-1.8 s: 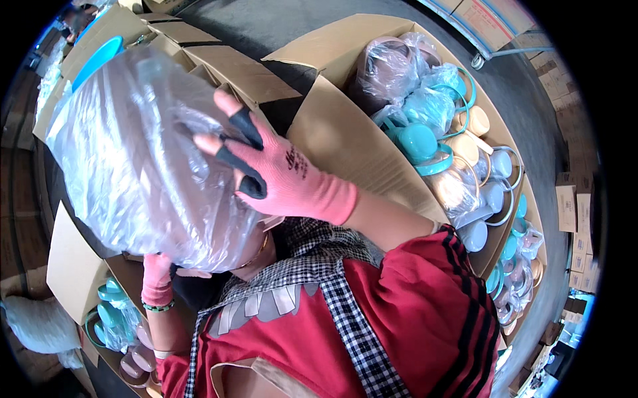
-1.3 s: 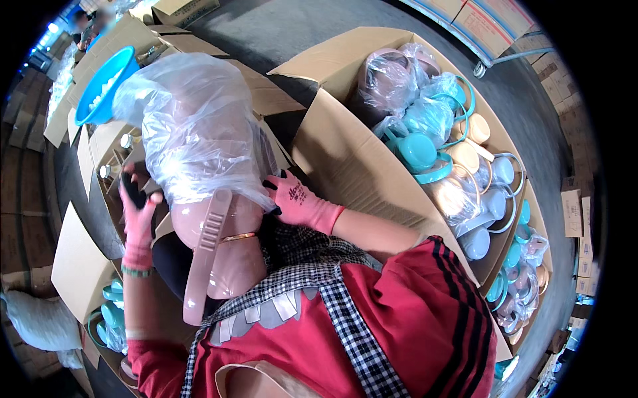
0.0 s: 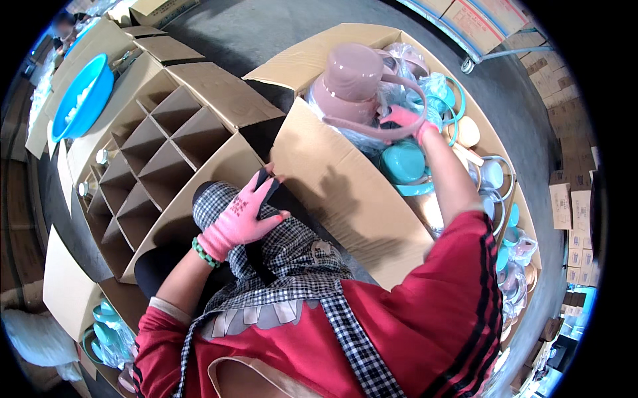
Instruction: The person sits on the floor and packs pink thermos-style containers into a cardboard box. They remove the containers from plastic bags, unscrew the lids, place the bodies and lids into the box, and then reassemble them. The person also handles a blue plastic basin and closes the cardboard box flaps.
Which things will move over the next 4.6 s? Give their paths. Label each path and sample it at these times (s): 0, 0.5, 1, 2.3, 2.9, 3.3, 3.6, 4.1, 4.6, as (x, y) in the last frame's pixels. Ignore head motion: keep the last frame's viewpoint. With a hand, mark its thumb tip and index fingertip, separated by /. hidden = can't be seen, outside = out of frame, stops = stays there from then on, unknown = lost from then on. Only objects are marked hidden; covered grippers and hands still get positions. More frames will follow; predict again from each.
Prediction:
pink thermos jug: (349, 92) (348, 109) (340, 105) stops
clear plastic bag: (344, 121) (364, 141) (360, 127) (360, 127) (360, 127) (360, 127) (360, 127) (360, 127) hidden
pink thermos jug: (395, 76) (395, 76) (382, 74) (378, 77) (109, 292) (99, 295) (105, 290) (190, 239) (189, 268)
clear plastic bag: (398, 79) (398, 79) (383, 74) (383, 57) (69, 262) (53, 260) (70, 244) (186, 280) (185, 291)
left hand: (283, 217)/(285, 178) (278, 223)/(279, 184) (284, 218)/(281, 188) (207, 247)/(202, 233) (149, 240)/(101, 193) (164, 321)/(124, 292) (132, 299)/(114, 239) (174, 306)/(162, 277) (223, 294)/(180, 280)
right hand: (383, 122)/(382, 121) (362, 123)/(364, 110) (374, 81)/(375, 69) outside unknown

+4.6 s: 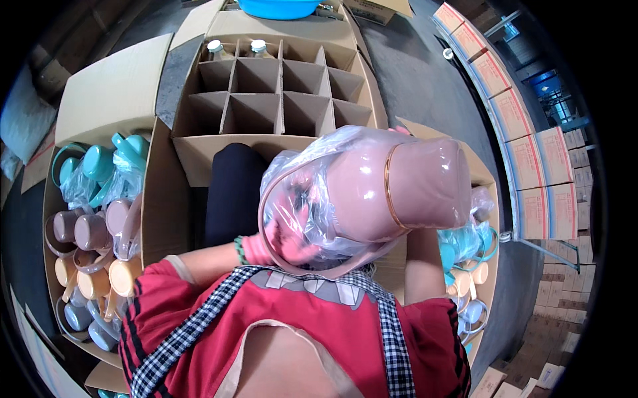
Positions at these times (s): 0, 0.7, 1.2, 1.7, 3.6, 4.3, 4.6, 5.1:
pink thermos jug: (354, 194) (341, 229) (343, 191) (342, 208) (304, 159) (307, 155) (297, 160) (294, 157)
clear plastic bag: (304, 204) (280, 207) (276, 183) (266, 195) (268, 214) stops
round pink thermos base cap: hidden hidden hidden hidden (319, 104) (318, 103) (304, 116) (298, 110)
left hand: (310, 235)/(304, 194) (364, 178)/(371, 178) (337, 128)/(320, 103) (313, 161)/(308, 135) (321, 106)/(307, 89) (330, 114)/(320, 92) (292, 94)/(288, 91) (294, 108)/(282, 91)
right hand: (430, 153)/(411, 136) (478, 223)/(478, 180) (430, 212)/(455, 159) (364, 164)/(365, 133) (359, 91)/(341, 94) (366, 92)/(340, 93) (348, 119)/(338, 111) (352, 104)/(333, 104)

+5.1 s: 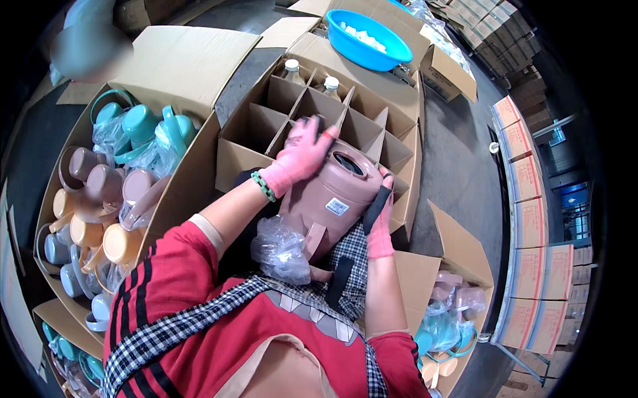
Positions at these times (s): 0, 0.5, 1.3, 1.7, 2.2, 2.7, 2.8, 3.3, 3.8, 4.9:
round pink thermos base cap: (349, 165) (401, 144) (348, 97) (300, 93) (303, 98) (295, 98) (280, 108) (258, 92) (261, 133) (346, 132)
silver glass thermos liner: (330, 91) (330, 91) (330, 91) (330, 91) (342, 83) (359, 72) (380, 81) (355, 105) (339, 159) (339, 177)
left hand: (348, 164)/(344, 143) (373, 186)/(397, 138) (344, 120)/(336, 108) (287, 103)/(290, 102) (289, 114)/(290, 111) (290, 102)/(301, 101) (299, 102)/(309, 104) (288, 85)/(307, 96) (303, 139)/(310, 130) (313, 104)/(317, 79)
right hand: (398, 179)/(381, 170) (469, 174)/(445, 141) (351, 98)/(354, 105) (355, 77)/(359, 78) (336, 101)/(349, 92) (400, 72)/(411, 73) (440, 99)/(441, 105) (389, 168)/(376, 154) (351, 183)/(358, 153) (418, 131)/(370, 124)

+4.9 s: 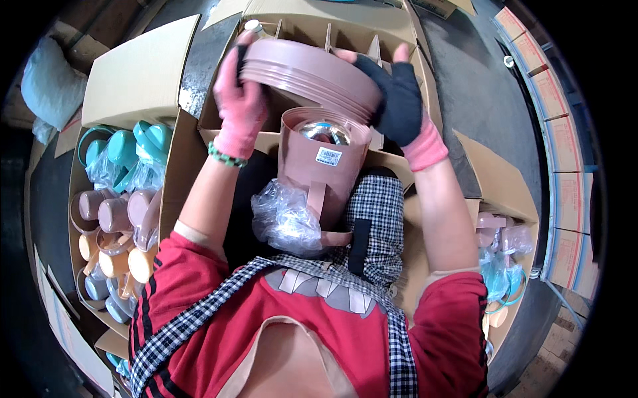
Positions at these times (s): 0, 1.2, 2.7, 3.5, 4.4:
pink thermos jug: (319, 167) (325, 171) (318, 174) (333, 171) (328, 169)
round pink thermos base cap: (310, 79) (337, 117) (329, 120) (348, 124) (340, 121)
left hand: (255, 64)/(246, 36) (308, 119)/(303, 102) (295, 82)/(314, 91) (328, 110)/(326, 105) (313, 101)/(310, 95)
right hand: (403, 49)/(341, 59) (381, 112)/(364, 110) (388, 111)/(363, 107) (371, 103)/(351, 102) (383, 97)/(358, 107)

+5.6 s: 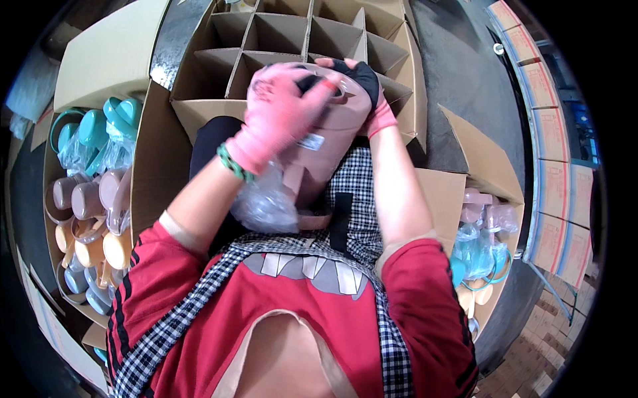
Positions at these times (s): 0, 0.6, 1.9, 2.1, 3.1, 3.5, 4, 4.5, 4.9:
pink thermos jug: (314, 147) (299, 133) (295, 155) (303, 154) (333, 158) (315, 154) (308, 144) stops
clear plastic bag: (265, 201) (265, 201) (265, 201) (265, 201) (204, 169) (100, 128) (198, 107) outside (307, 83)
round pink thermos base cap: (331, 92) (305, 85) (346, 116) (350, 119) (388, 104) (353, 94) (360, 89) stops
left hand: (335, 87)/(319, 85) (274, 61)/(282, 62) (301, 85)/(320, 72) (307, 86)/(326, 74) (139, 131)/(145, 122) unknown
right hand: (354, 62)/(329, 68) (358, 80)/(351, 78) (362, 121)/(362, 119) (378, 126)/(368, 118) (350, 197)/(338, 200) (319, 204)/(318, 195) (323, 129)/(322, 108) (392, 64)/(394, 59) (371, 183)/(370, 175)

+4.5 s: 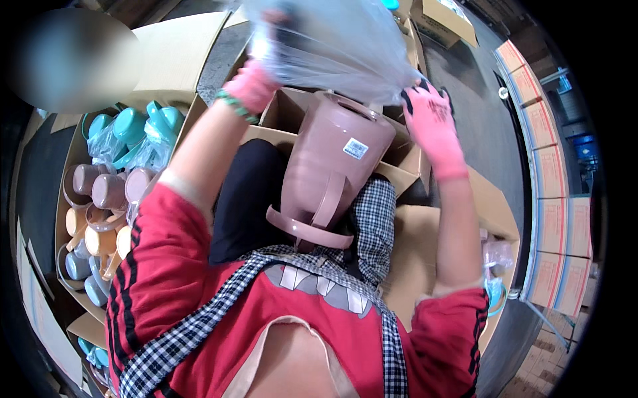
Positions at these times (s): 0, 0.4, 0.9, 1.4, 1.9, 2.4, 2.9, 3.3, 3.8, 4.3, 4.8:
pink thermos jug: (332, 167) (332, 167) (345, 173) (384, 165) (407, 136) (522, 276) (511, 312) (512, 276) (504, 280) (483, 254) (483, 255)
clear plastic bag: (334, 45) (336, 122) (342, 134) (461, 187) (438, 208) (480, 279) (501, 292) (506, 250) (490, 262) (473, 270) (476, 264)
round pink thermos base cap: (354, 109) (354, 109) (367, 119) hidden hidden hidden hidden hidden hidden hidden hidden
left hand: (276, 23)/(309, 32) (285, 129)/(301, 122) (281, 240)/(289, 220) (267, 197)/(270, 165) (315, 103)/(330, 36) (510, 265)/(544, 258) (472, 282)/(503, 269) (416, 237)/(434, 224) (436, 279)/(451, 268) (424, 281)/(442, 273) (422, 280)/(442, 273)
right hand: (405, 112)/(407, 108) (380, 214)/(379, 209) (320, 217)/(319, 207) (427, 152)/(438, 143) (437, 176)/(443, 149) (481, 279)/(477, 270) (485, 359)/(494, 341) (509, 310)/(512, 295) (497, 309)/(495, 300) (463, 272)/(468, 271) (490, 265)/(495, 265)

